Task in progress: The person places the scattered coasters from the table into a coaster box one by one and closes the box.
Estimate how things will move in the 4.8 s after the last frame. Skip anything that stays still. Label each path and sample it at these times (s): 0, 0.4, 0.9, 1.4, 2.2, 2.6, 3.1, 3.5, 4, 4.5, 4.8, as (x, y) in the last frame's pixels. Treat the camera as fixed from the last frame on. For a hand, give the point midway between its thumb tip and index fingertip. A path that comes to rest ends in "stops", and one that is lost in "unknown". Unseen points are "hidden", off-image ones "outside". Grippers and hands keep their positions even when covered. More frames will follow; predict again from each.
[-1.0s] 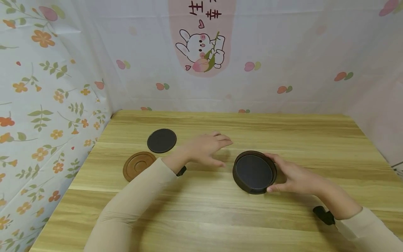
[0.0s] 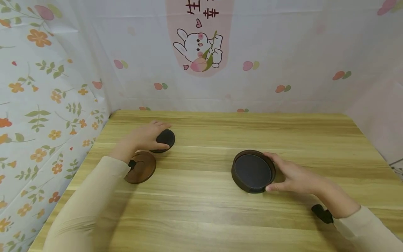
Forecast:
black round coaster: (162, 141) (161, 140) (162, 141) (162, 141) (164, 143) (167, 143) (172, 146) (181, 149) (200, 153) (211, 155) (218, 154)
left hand: (172, 136) (164, 136) (163, 139) (163, 141) (165, 142) (169, 143) (174, 147) (183, 150) (201, 154) (213, 155) (220, 154)

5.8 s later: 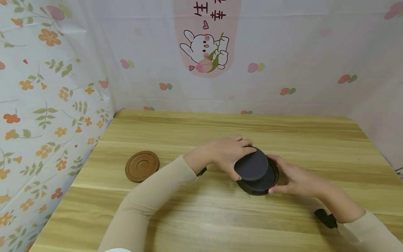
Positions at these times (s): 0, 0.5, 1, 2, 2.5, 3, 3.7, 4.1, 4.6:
black round coaster: (251, 164) (260, 170) stops
left hand: (251, 165) (260, 170) (260, 171) (198, 155) (169, 154) (153, 162) (149, 168) (149, 170) (154, 169)

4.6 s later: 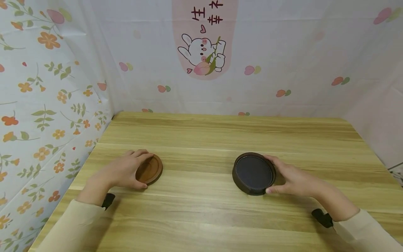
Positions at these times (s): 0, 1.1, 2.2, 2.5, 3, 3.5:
brown wooden round coaster: (147, 169) (168, 170) (203, 165) (212, 164) (230, 166) (247, 167)
left hand: (152, 171) (173, 172) (207, 168) (216, 168) (234, 169) (250, 171)

